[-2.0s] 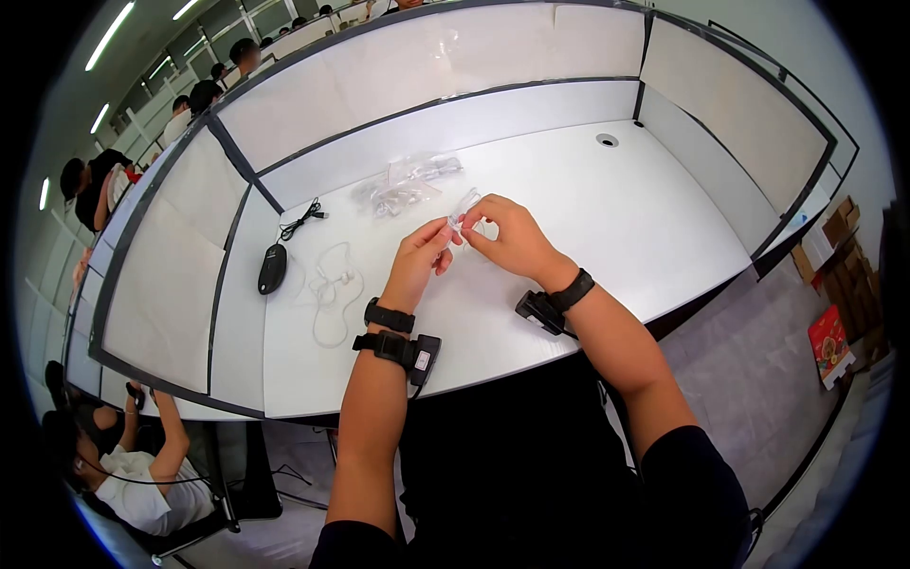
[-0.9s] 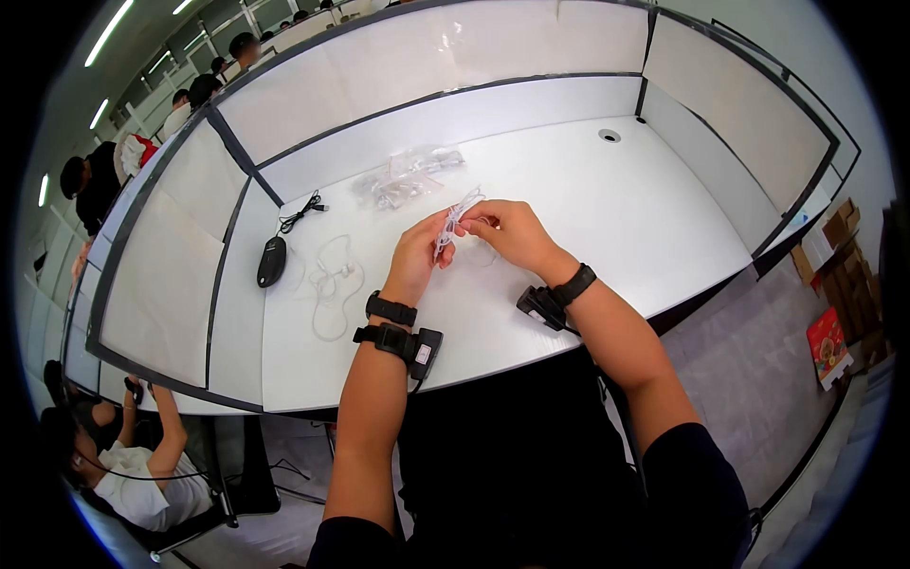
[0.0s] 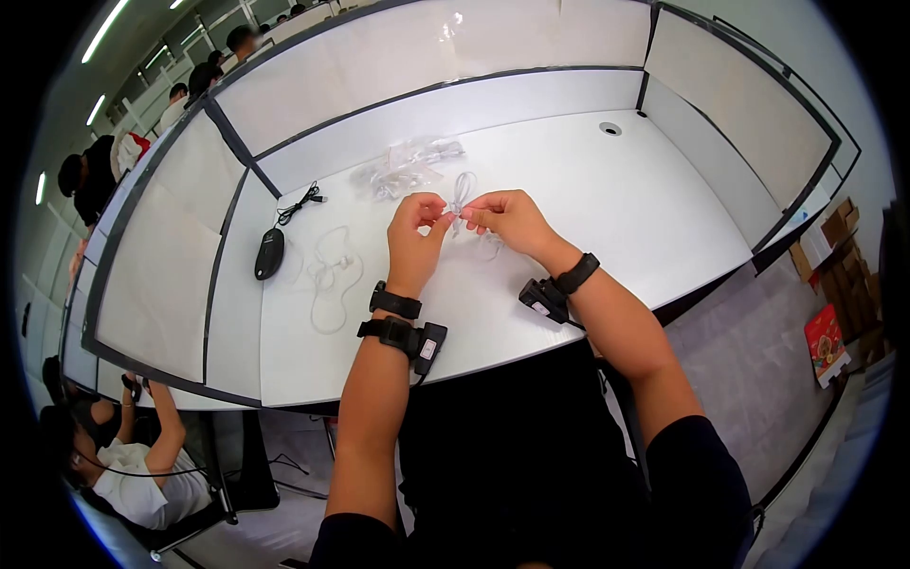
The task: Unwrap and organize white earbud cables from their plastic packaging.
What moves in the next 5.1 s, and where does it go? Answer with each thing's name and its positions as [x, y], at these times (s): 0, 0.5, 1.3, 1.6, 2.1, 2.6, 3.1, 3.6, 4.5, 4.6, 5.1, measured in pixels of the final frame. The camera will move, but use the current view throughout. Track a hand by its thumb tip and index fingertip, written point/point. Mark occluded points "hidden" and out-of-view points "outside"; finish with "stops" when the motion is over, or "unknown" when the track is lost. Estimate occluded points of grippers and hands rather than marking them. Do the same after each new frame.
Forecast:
white earbud cable bundle: [458, 209] [460, 209] [465, 221] [468, 231] [462, 225] [465, 217] [465, 220] [466, 220] [473, 217] [473, 216] [471, 204]
left hand: [449, 215]/[442, 202] [449, 210]/[447, 193] [452, 222]/[452, 216] [457, 233]/[455, 227] [449, 226]/[444, 223] [460, 228]/[458, 221] [461, 227]/[459, 222] [463, 226]/[459, 221] [473, 228]/[472, 231] [471, 224]/[475, 226] [442, 210]/[453, 223]
right hand: [465, 214]/[465, 218] [469, 211]/[466, 219] [473, 215]/[469, 219] [474, 224]/[472, 226] [478, 208]/[476, 200] [473, 220]/[474, 214] [476, 213]/[477, 210] [479, 210]/[482, 207] stops

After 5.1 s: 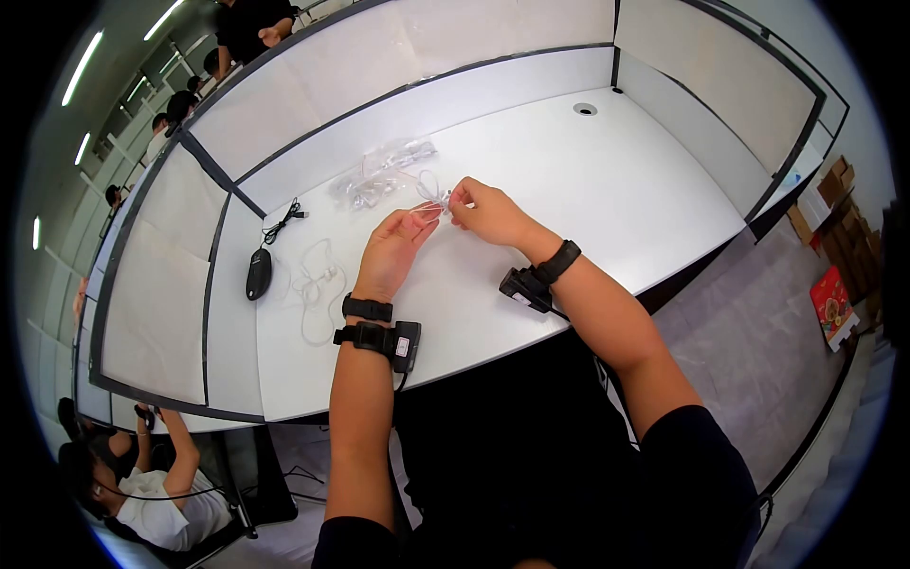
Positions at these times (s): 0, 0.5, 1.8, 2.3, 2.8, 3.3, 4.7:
white earbud cable bundle: [439, 203] [440, 217] [438, 215] [443, 210] [434, 216] [434, 221] [430, 211]
left hand: [409, 214]/[422, 225] [442, 231]/[457, 229] [446, 226]/[456, 237] [434, 222]/[447, 230] [421, 218]/[434, 233] [421, 222]/[429, 240] [411, 215]/[415, 233]

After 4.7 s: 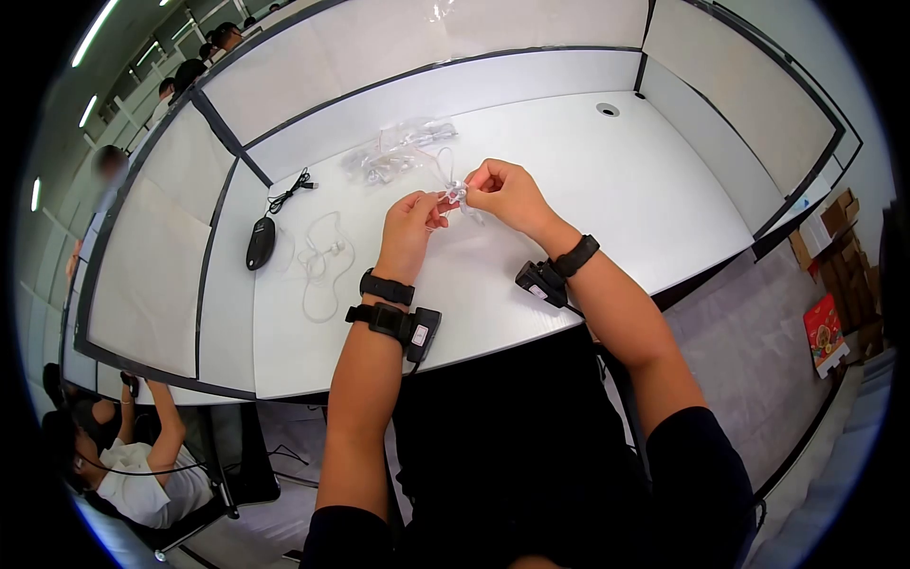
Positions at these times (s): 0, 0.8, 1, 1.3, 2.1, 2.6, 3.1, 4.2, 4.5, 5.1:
white earbud cable bundle: [454, 192] [444, 200] [442, 202] [444, 204] [444, 209] [447, 206] [449, 202] [438, 194] [442, 198] [447, 198]
left hand: [433, 194]/[436, 213] [428, 197]/[437, 198] [425, 198]/[433, 203] [429, 200]/[434, 207] [424, 199]/[421, 217] [427, 199]/[433, 209] [427, 197]/[429, 205] [441, 202]/[422, 191] [448, 210]/[430, 195] [448, 203]/[439, 202]
right hand: [467, 196]/[473, 192] [462, 209]/[464, 204] [463, 211]/[467, 205] [466, 205]/[469, 203] [465, 207]/[462, 206] [463, 208]/[458, 208] [467, 198]/[458, 196] [460, 200]/[463, 193] stops

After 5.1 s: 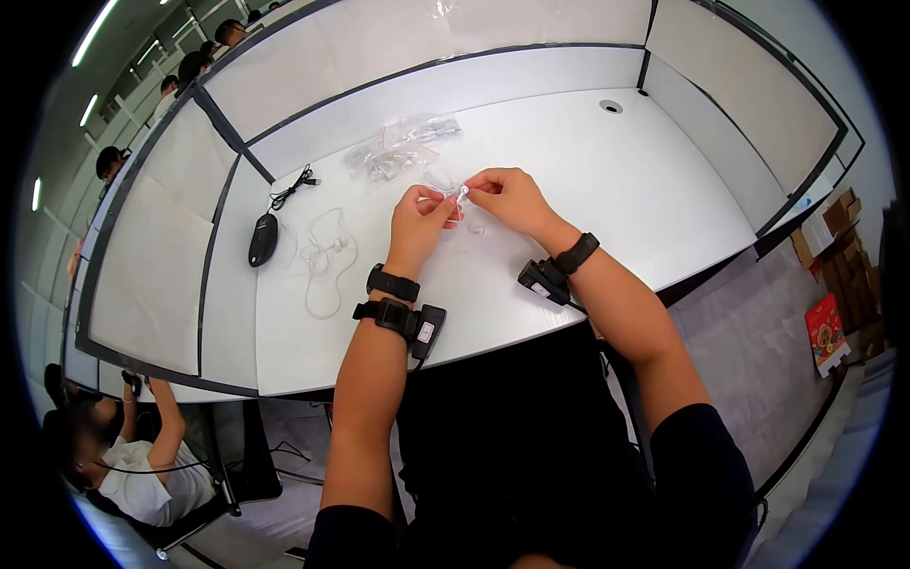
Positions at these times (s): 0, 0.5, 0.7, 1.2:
left hand: [452, 199]/[443, 198] [458, 204]/[448, 200] [459, 210]/[447, 196] [468, 219]/[455, 194]

